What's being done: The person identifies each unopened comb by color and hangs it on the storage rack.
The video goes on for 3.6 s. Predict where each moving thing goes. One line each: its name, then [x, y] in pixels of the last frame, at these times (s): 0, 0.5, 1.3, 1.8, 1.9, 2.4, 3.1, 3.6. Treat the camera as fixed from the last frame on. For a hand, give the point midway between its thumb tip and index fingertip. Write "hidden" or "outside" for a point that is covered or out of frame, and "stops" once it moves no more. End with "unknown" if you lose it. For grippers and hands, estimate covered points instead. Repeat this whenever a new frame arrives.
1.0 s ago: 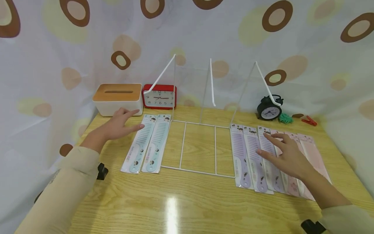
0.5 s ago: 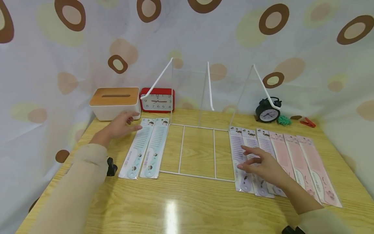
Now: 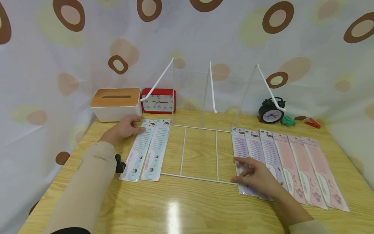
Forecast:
packaged light blue comb: [139, 149] [138, 148] [131, 154] [141, 133] [145, 134] [146, 132] [164, 112] [174, 97]
left hand: [151, 123] [152, 125] [145, 118] [142, 107] [141, 103] [148, 103] [160, 92] [171, 80]

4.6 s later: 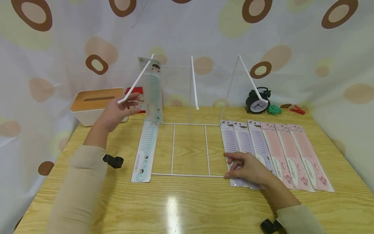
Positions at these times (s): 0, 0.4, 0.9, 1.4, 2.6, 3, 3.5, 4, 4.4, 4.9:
packaged light blue comb: [146, 150] [146, 150] [146, 150] [146, 162] [132, 142] [130, 143] [133, 142] [135, 131] [142, 118] [152, 100]
left hand: [147, 103] [152, 119] [154, 124] [148, 125] [128, 105] [127, 103] [128, 105] [131, 99] [139, 98] [147, 96]

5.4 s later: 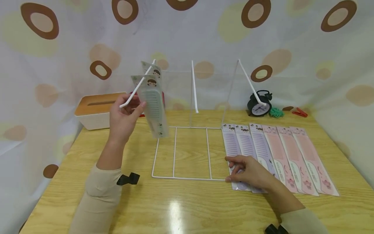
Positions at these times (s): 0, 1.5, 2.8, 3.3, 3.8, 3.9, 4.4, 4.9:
packaged purple comb: [233, 154] [234, 156] [246, 154] [232, 168] [198, 155] [197, 151] [193, 134] [187, 109]
left hand: [148, 102] [162, 166] stops
right hand: [229, 166] [231, 130] [261, 115] [250, 136] [211, 119] [209, 115] [206, 98] [205, 82]

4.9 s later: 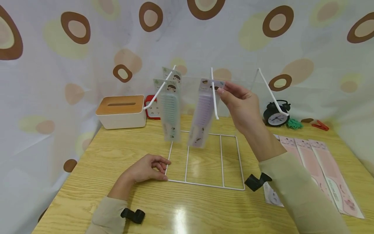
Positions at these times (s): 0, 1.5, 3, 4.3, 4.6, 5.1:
packaged purple comb: [203, 114] [210, 84] stops
packaged purple comb: [270, 190] [270, 190] [267, 165] [249, 159] [233, 155] [215, 148]
right hand: [224, 88] [250, 130] [258, 127] [262, 132] [243, 125] [224, 115]

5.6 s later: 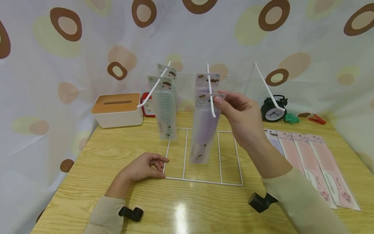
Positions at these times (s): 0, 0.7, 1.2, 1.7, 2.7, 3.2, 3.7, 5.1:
packaged purple comb: [205, 128] [202, 118] [204, 114] stops
packaged purple comb: [275, 142] [275, 142] [275, 142] [275, 142] [278, 162] [275, 166] [278, 166] [222, 163]
right hand: [218, 98] [218, 90] [231, 108] [244, 119] [263, 134] [261, 133] [270, 123] [233, 130]

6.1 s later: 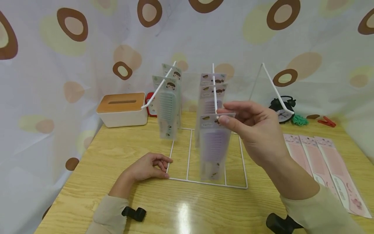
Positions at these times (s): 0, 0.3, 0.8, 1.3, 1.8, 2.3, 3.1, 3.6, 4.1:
packaged purple comb: [214, 147] [211, 148] [210, 127] stops
packaged pink comb: [299, 156] [299, 156] [299, 156] [299, 156] [299, 156] [299, 156] [303, 171] [298, 172] [297, 179]
right hand: [224, 113] [224, 109] [226, 99] [230, 105] [246, 120] [267, 129] [286, 136] [284, 138] [288, 135]

